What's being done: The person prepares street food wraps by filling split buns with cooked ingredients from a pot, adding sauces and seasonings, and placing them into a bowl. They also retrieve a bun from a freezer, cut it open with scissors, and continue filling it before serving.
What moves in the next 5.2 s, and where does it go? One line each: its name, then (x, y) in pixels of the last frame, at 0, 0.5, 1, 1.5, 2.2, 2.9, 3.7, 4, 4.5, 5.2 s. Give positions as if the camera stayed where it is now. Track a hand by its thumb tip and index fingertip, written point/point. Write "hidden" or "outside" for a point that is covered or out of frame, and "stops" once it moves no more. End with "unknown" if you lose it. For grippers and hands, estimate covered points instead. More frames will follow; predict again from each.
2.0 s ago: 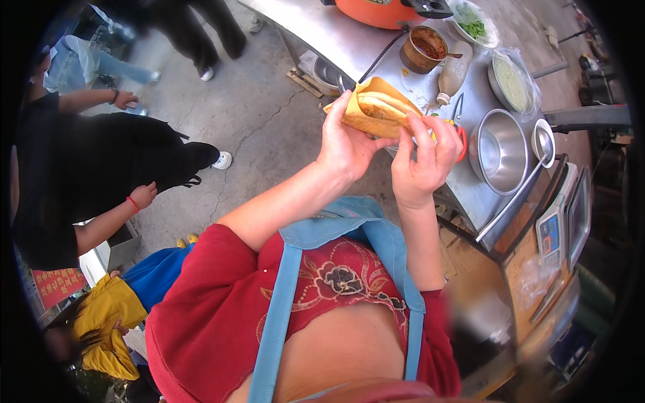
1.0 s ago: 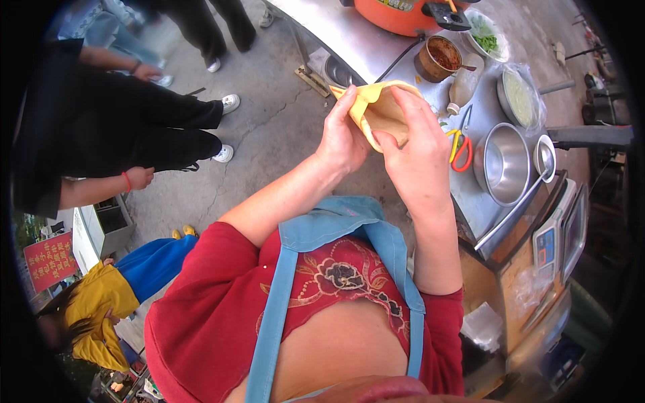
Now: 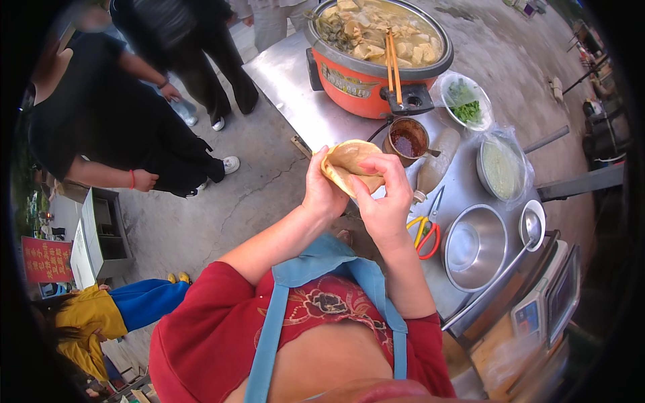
split bun in yellow paper wrapper: (351, 165) (316, 119) (305, 94) (306, 56) (318, 74) (323, 82) (333, 85) (334, 87) (340, 87) (333, 78)
pair of long wooden chopsticks: (393, 66) (389, 59) (354, 10) (403, 27) (434, 4) (411, 40) outside outside (400, 54) (356, 60)
bunch of kelp strips: (338, 36) (338, 36) (338, 36) (338, 36) outside (348, 38) outside outside (329, 52) (315, 66)
left hand: (324, 148)/(353, 145) (286, 107)/(309, 100) (278, 79)/(305, 78) (277, 44)/(305, 45) (293, 60)/(321, 64) (298, 66)/(326, 70) (308, 70)/(335, 76) (313, 71)/(338, 78) (315, 70)/(342, 75) (303, 64)/(342, 65)
right hand: (355, 180)/(367, 167) (387, 74)/(390, 53) outside/(369, 10) (438, 12)/(423, 15) (487, 7)/(467, 9) (437, 27)/(425, 36) outside unknown

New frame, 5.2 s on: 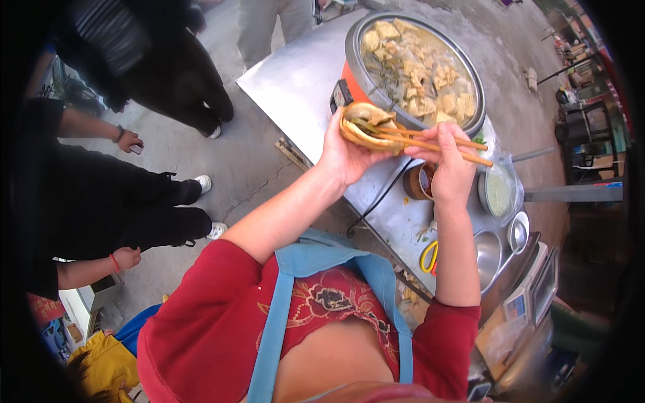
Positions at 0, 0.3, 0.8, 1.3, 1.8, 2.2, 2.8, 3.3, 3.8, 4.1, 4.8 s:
split bun in yellow paper wrapper: (370, 127) (364, 124) (356, 121) (355, 125) (362, 125) (354, 128) (352, 131) (355, 131) (361, 132) (361, 129) (365, 138)
pair of long wooden chopsticks: (431, 144) (422, 135) (470, 141) (431, 162) (468, 162) (445, 146) (466, 154) (506, 109) (479, 109) (512, 107) (503, 126)
bunch of kelp strips: (367, 127) (363, 120) (350, 119) (349, 120) (358, 128) (351, 128) (348, 126) (343, 125) (348, 124) (350, 122) (360, 131)
piece of cooked tofu skin: hidden hidden hidden hidden hidden hidden hidden (418, 75) (418, 71) (447, 60) (427, 78)
left hand: (335, 106)/(377, 108) (332, 106)/(371, 108) (330, 102)/(356, 102) (335, 105)/(366, 112) (336, 107)/(362, 108) (331, 113)/(355, 114) (327, 113)/(352, 115) (331, 114)/(354, 118) (336, 114)/(362, 116) (338, 111)/(362, 114) (340, 120)/(362, 123)
right hand: (446, 122)/(428, 133) (432, 119)/(419, 128) (505, 144)/(486, 142) (456, 153)/(438, 158) (507, 165)/(491, 165) (494, 158)/(474, 154) (508, 160)/(494, 156) (543, 120)/(527, 116) (517, 115)/(500, 114) (557, 129)/(539, 124) (575, 178)/(557, 170)

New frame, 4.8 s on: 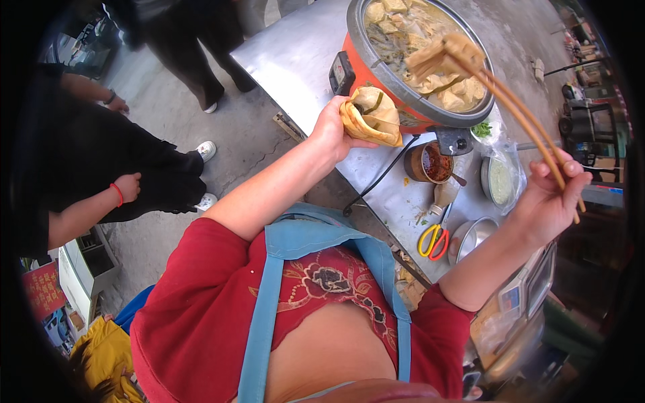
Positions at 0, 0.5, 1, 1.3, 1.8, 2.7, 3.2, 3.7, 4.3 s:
split bun in yellow paper wrapper: (371, 117) (367, 117) (365, 106) (363, 110) (343, 100) (323, 101) (353, 151) (383, 184) (272, 157)
pair of long wooden chopsticks: (519, 118) (439, 151) (438, 140) (434, 133) (419, 113) (492, 110) (419, 106) stops
bunch of kelp strips: (365, 109) (352, 109) (351, 103) (349, 108) (325, 94) hidden hidden hidden hidden
piece of cooked tofu skin: (443, 58) (361, 121) (357, 113) (356, 116) (339, 99) (318, 103) (336, 144) (380, 178) (271, 141)
small chili sauce spoon: (458, 179) (458, 179) (458, 179) (458, 179) (458, 179) (458, 179) (449, 173) (441, 167) (428, 170)
left hand: (344, 96)/(367, 101) (336, 97)/(364, 100) (337, 88)/(370, 86) (333, 92)/(365, 92) (308, 74)/(342, 74) (292, 88)/(323, 79) (335, 122)/(359, 131) (357, 160)/(385, 164) (244, 162)/(266, 140)
right hand: (588, 183)/(571, 172) (453, 135)/(443, 142) (478, 133)/(461, 137) (456, 120)/(446, 128) (454, 101)/(439, 106) (521, 120)/(511, 110) (457, 161)/(482, 145) (446, 167)/(444, 164) (439, 171)/(437, 168)

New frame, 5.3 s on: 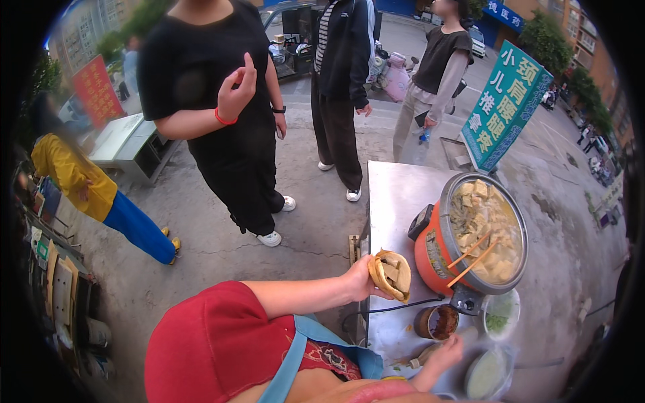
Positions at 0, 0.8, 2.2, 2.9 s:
split bun in yellow paper wrapper: (391, 275) (409, 299) (402, 304) (392, 310)
piece of cooked tofu skin: (390, 273) (410, 296) (404, 301) (392, 307)
left hand: (377, 257)/(396, 262) (394, 278)/(411, 289) (390, 281)/(405, 293) (387, 285)/(401, 296)

